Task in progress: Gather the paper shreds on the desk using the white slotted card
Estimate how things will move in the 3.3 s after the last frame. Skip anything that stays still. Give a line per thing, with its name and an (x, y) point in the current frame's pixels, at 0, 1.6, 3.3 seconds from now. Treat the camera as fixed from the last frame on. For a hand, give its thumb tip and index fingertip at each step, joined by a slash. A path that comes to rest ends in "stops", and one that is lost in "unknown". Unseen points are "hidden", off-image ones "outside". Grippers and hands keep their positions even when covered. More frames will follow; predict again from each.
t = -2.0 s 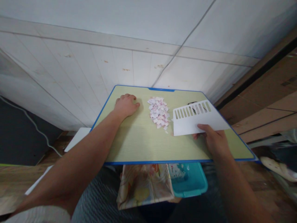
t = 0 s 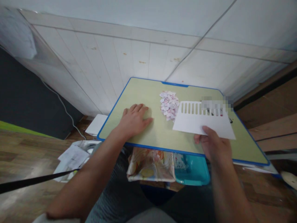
white slotted card: (203, 118) (218, 126) (213, 131)
left hand: (150, 118)/(148, 108) (152, 98)/(151, 91) (151, 100)/(151, 97)
right hand: (201, 126)/(205, 128) (214, 131)/(219, 134) (214, 134)/(217, 126)

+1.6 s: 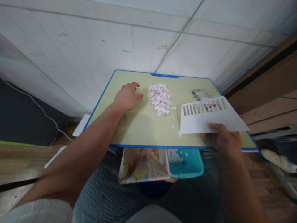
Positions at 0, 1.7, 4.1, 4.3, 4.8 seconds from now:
white slotted card: (210, 117) (206, 123) (187, 80) (175, 76) (158, 69)
left hand: (141, 93)/(139, 86) (140, 95)/(140, 92) (138, 94)/(138, 92) (138, 94)/(138, 92) (134, 92)/(137, 91)
right hand: (206, 122)/(211, 125) (207, 125)/(210, 117) (188, 82)/(188, 81) (177, 78)/(177, 81) (160, 74)/(159, 75)

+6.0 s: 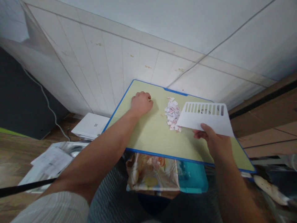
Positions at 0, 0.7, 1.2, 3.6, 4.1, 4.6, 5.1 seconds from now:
white slotted card: (205, 118) (206, 133) (208, 132) (210, 132) (207, 133) (205, 133) (201, 134)
left hand: (149, 101)/(150, 100) (148, 100)/(148, 100) (148, 105)/(148, 103) (151, 109)/(151, 105) stops
right hand: (199, 123)/(201, 123) (201, 139)/(198, 153) (203, 138)/(198, 142) (204, 139)/(201, 144) (201, 140)/(200, 147) (199, 141)/(199, 150) (196, 145)/(198, 156)

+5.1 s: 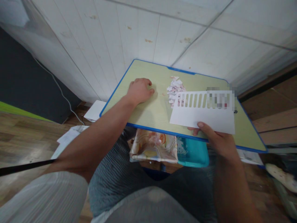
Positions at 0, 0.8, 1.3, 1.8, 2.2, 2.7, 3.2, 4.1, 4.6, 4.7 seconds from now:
white slotted card: (203, 111) (215, 108) (218, 107) (214, 108) (231, 108) (218, 106) (216, 110) (214, 114) (218, 112) (217, 112)
right hand: (196, 122)/(199, 134) (209, 115)/(211, 115) (212, 116)/(216, 113) (204, 114)/(204, 118) (221, 115)/(226, 115) (208, 114)/(209, 119) (212, 117)/(217, 117) (213, 121)/(219, 118) (216, 120)/(223, 113) (215, 120)/(222, 114)

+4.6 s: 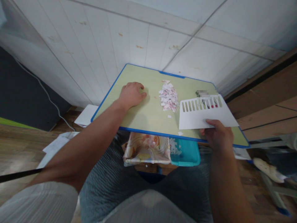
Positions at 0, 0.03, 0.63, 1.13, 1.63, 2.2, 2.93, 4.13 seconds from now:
white slotted card: (206, 113) (205, 113) (205, 114) (201, 103) (205, 115) (207, 113) (198, 106) (201, 116)
left hand: (144, 93)/(144, 90) (144, 93)/(144, 90) (144, 94)/(144, 90) (144, 94)/(144, 90) (144, 94)/(144, 90) (144, 99)/(143, 94) (143, 111)/(143, 106) (143, 109)/(141, 101)
right hand: (204, 120)/(210, 114) (204, 120)/(209, 115) (204, 120)/(211, 113) (194, 112)/(198, 116) (204, 121)/(209, 120) (206, 118)/(209, 118) (193, 111)/(193, 115) (201, 120)/(202, 121)

